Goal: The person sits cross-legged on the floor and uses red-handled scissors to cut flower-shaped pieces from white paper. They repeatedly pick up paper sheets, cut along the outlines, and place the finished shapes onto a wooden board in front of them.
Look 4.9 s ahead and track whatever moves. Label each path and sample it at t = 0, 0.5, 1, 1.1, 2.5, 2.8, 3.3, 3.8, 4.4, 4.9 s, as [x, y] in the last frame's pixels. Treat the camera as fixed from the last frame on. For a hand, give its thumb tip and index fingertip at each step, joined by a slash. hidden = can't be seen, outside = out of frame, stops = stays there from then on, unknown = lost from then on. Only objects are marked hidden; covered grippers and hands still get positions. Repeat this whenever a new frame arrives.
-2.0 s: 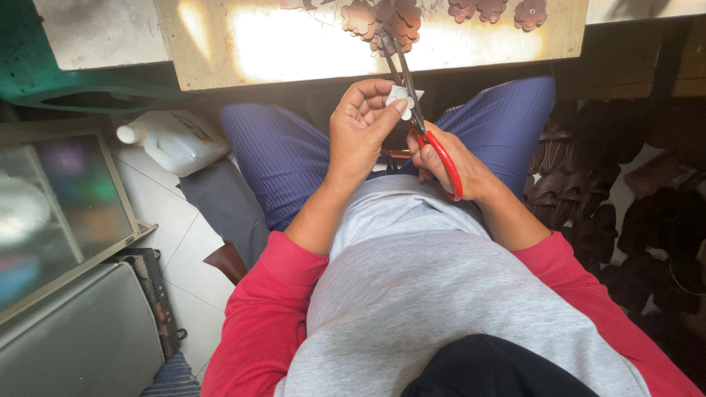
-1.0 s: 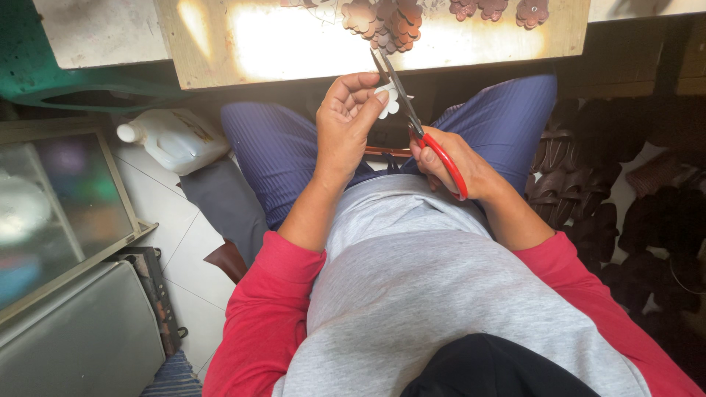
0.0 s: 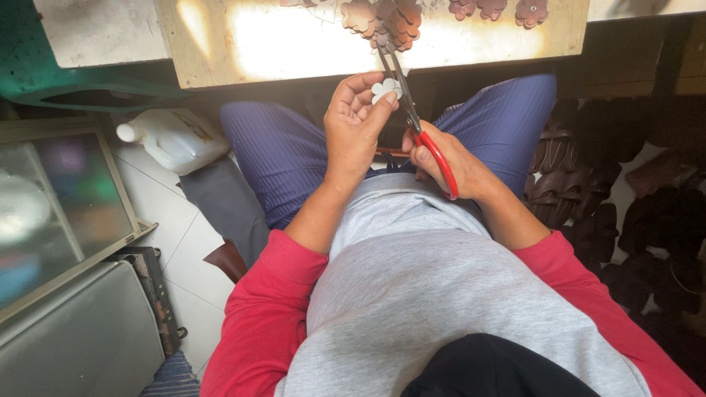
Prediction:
white paper flower: [386, 92] [384, 91] [380, 89] [380, 90] [387, 94] [397, 97] [399, 100] [398, 99] [401, 104] [394, 106]
left hand: [391, 96]/[380, 75] [389, 94]/[380, 75] [380, 93]/[372, 73] [379, 93]/[371, 74] [385, 98]/[378, 79] [391, 96]/[388, 90] [396, 99]/[391, 96] [394, 97]/[391, 92] stops
right hand: [419, 149]/[406, 148] [416, 149]/[407, 148] [413, 149]/[415, 157] [414, 149]/[417, 158] [419, 146]/[413, 160] [428, 146]/[408, 158] [425, 146]/[415, 158] [416, 149]/[419, 155] [425, 146]/[412, 150] [421, 148]/[419, 158]

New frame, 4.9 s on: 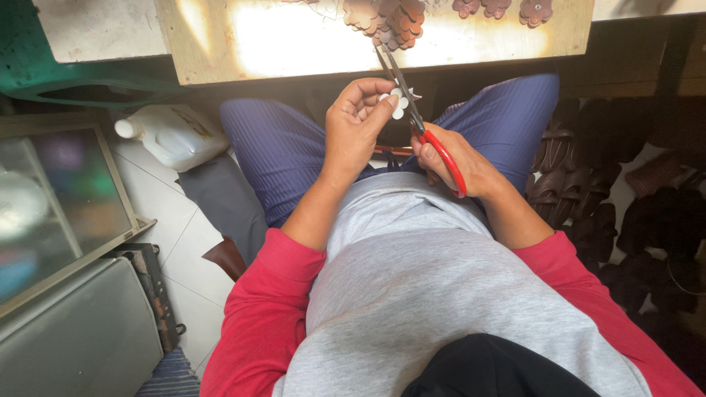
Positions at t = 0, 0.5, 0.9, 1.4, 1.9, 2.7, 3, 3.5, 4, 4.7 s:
red-handled scissors: [417, 121] [414, 125] [414, 128] [415, 113] [411, 110] [415, 98] [417, 94] [423, 97] [417, 100] [417, 103]
white paper flower: [395, 103] [384, 102] [379, 100] [361, 71] [364, 64] [340, 48] outside outside stops
left hand: [392, 99]/[391, 86] [384, 97]/[380, 85] [379, 95]/[375, 85] [358, 80]/[346, 61] [357, 78]/[356, 70] [343, 47]/[333, 33] outside [328, 3]/outside outside [261, 7]/outside
right hand: [422, 145]/[420, 155] [417, 148]/[423, 160] [414, 149]/[420, 161] [415, 132]/[421, 152] [411, 132]/[417, 149] [411, 122]/[420, 136] [412, 118]/[421, 132] [419, 120]/[426, 135] [412, 122]/[422, 135] [411, 126]/[427, 139]

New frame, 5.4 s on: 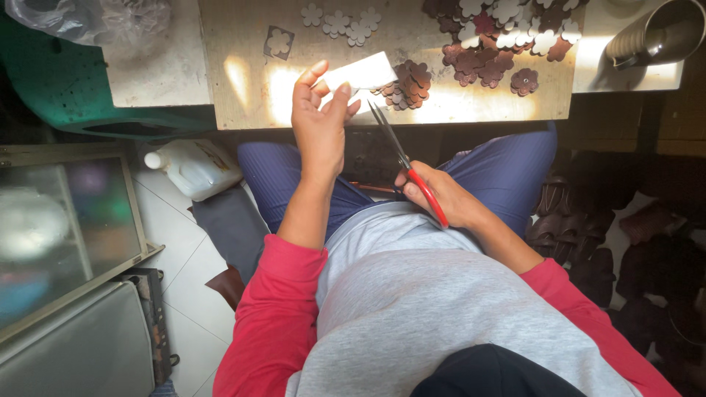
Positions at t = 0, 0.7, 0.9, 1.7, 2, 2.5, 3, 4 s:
red-handled scissors: [405, 162] [412, 142] [412, 142] [397, 120] [394, 121] [410, 151] [416, 150] [417, 154]
white paper strip with flower outlines: [360, 74] [400, 112] [400, 113] [376, 90] [361, 97] [383, 117] [400, 127] [399, 122]
left hand: [344, 88]/[323, 66] [385, 114]/[375, 95] [383, 113]/[373, 95] [370, 86]/[361, 74] [361, 85]/[353, 73] [382, 113]/[374, 96] [392, 122]/[382, 107] [390, 120]/[380, 100]
right hand: [403, 187]/[402, 183] [415, 165]/[407, 174] [416, 163]/[411, 179] [394, 132]/[407, 162] [391, 134]/[402, 160] [412, 174]/[400, 177] [419, 172]/[408, 180] [421, 173]/[419, 188]

